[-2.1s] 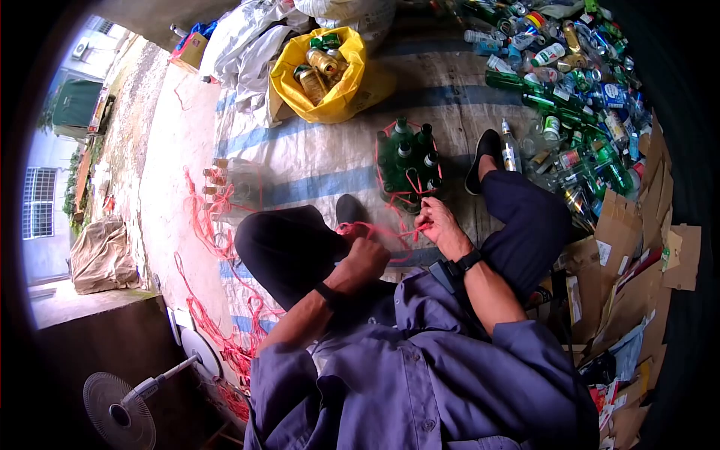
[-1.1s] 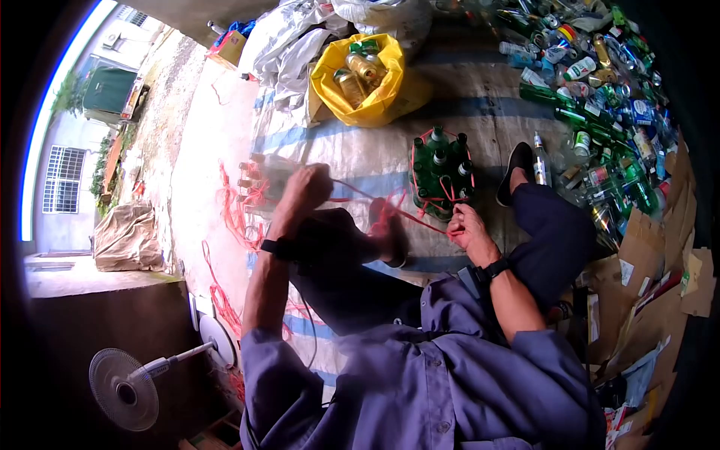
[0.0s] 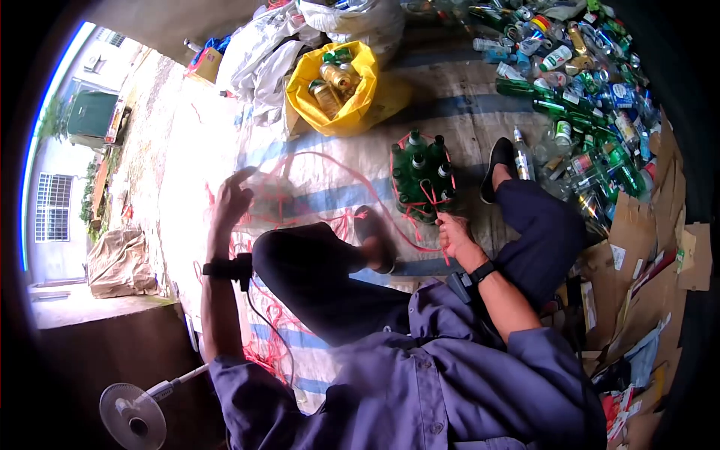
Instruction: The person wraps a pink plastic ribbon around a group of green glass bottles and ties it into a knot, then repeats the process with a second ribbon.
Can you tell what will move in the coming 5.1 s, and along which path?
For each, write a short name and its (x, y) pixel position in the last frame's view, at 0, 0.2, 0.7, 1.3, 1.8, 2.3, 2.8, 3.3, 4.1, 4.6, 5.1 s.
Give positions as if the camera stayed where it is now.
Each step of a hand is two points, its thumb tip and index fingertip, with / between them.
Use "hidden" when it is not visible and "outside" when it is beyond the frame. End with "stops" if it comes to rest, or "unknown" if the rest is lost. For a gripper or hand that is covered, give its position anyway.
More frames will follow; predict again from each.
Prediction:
bundle of green glass bottles: (422, 174) (422, 174) (426, 166) (429, 166) (431, 166) (428, 165) stops
pink plastic ribbon: (388, 214) (416, 231) (430, 250) (432, 246) (428, 238) (433, 240) (435, 237) (440, 237) (454, 177) stops
left hand: (247, 187)/(251, 168) (334, 177)/(335, 153) (442, 206)/(432, 169) (444, 197)/(431, 167) (449, 192)/(435, 166) (436, 190)/(432, 165) (437, 191)/(431, 166) (441, 193)/(430, 166) (436, 191)/(431, 167) (442, 183)/(445, 166) (442, 185)/(448, 172)
right hand: (438, 210)/(440, 220) (439, 211)/(441, 221) (443, 212)/(444, 222) (440, 213)/(439, 221) (431, 222)/(437, 224) (448, 225)/(449, 229) (457, 212)/(461, 222) (460, 208)/(465, 217) (461, 170)/(465, 172) (452, 180)/(456, 184) (450, 180)/(458, 186)

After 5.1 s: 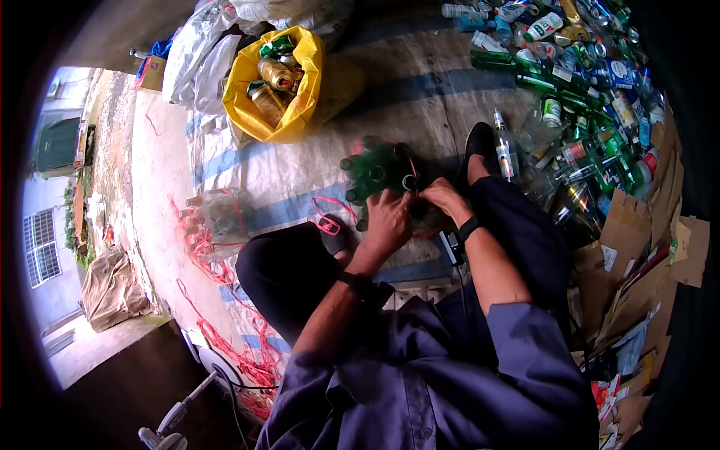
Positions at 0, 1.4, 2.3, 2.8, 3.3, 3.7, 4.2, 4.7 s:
pink plastic ribbon: (415, 196) (408, 199) (409, 200) (414, 201) (419, 207) (445, 247) (447, 243) (449, 240)
left hand: (405, 210)/(412, 193) (396, 210)/(387, 203) (395, 206)/(381, 198) (384, 199)/(387, 193) (398, 213)/(385, 189) (418, 218)/(419, 194) (419, 215)/(415, 198) (417, 215)/(414, 201)
right hand: (417, 192)/(428, 197) (417, 191)/(421, 195) (416, 191)/(419, 196) (419, 194)/(423, 197) (425, 196)/(437, 203) (426, 196)/(435, 199) (439, 190)/(444, 194) (438, 188)/(445, 189)

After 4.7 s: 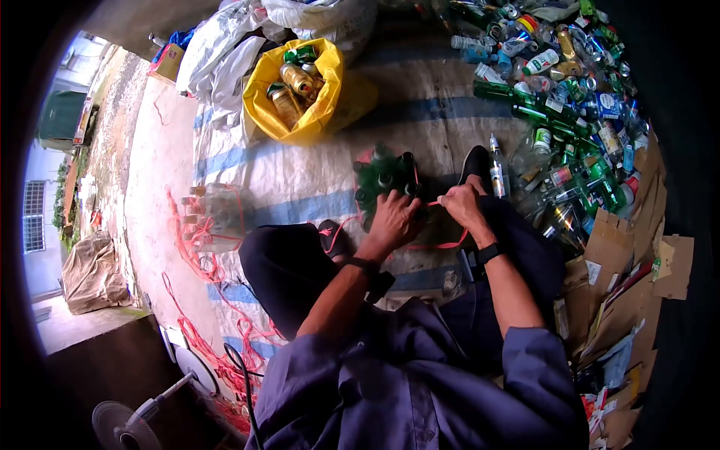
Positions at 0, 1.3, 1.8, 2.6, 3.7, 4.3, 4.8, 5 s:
bundle of green glass bottles: (388, 182) (384, 183) (379, 183) (382, 180) (395, 180) (398, 182) (406, 186) (405, 188)
pink plastic ribbon: (448, 243) (417, 188) (399, 189) (415, 178) (416, 169) (415, 173) (417, 178) (413, 180)
left hand: (421, 216)/(419, 203) (422, 217)/(417, 194) (422, 218)/(412, 193) (418, 215)/(411, 194) (416, 181)/(416, 179) (412, 188)/(415, 180) (413, 180)/(404, 173) (405, 177)/(387, 170)
right hand: (441, 194)/(446, 197) (420, 183)/(424, 182) (400, 177)/(404, 178) (421, 166)/(429, 168) (416, 163)/(429, 165) (413, 170)/(423, 172) (418, 175)/(422, 178) (417, 175)/(420, 179)

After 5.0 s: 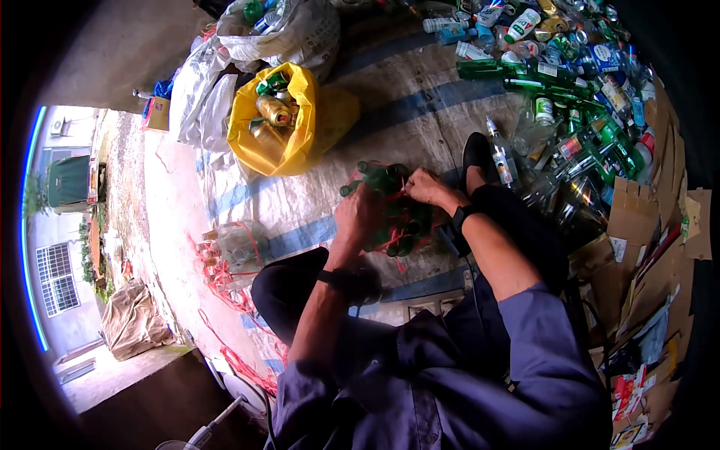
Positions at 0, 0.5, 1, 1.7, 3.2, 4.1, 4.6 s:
bundle of green glass bottles: (391, 207) (391, 208) (391, 207) (392, 206) (383, 216) (375, 220) (370, 227)
pink plastic ribbon: (403, 193) (403, 191) (407, 188) (428, 203) (406, 192) (398, 218) (396, 236)
left hand: (389, 196)/(370, 193) (360, 181)/(359, 183) (365, 190)/(367, 175) (404, 217)/(413, 185) (372, 243)/(344, 219) (339, 238)/(331, 227) (326, 229)/(316, 221)
right hand: (409, 185)/(413, 188) (410, 185)/(413, 188) (411, 175)/(413, 175) (417, 163)/(426, 172) (415, 176)/(423, 175) (410, 214)/(416, 214) (409, 234)/(416, 235)

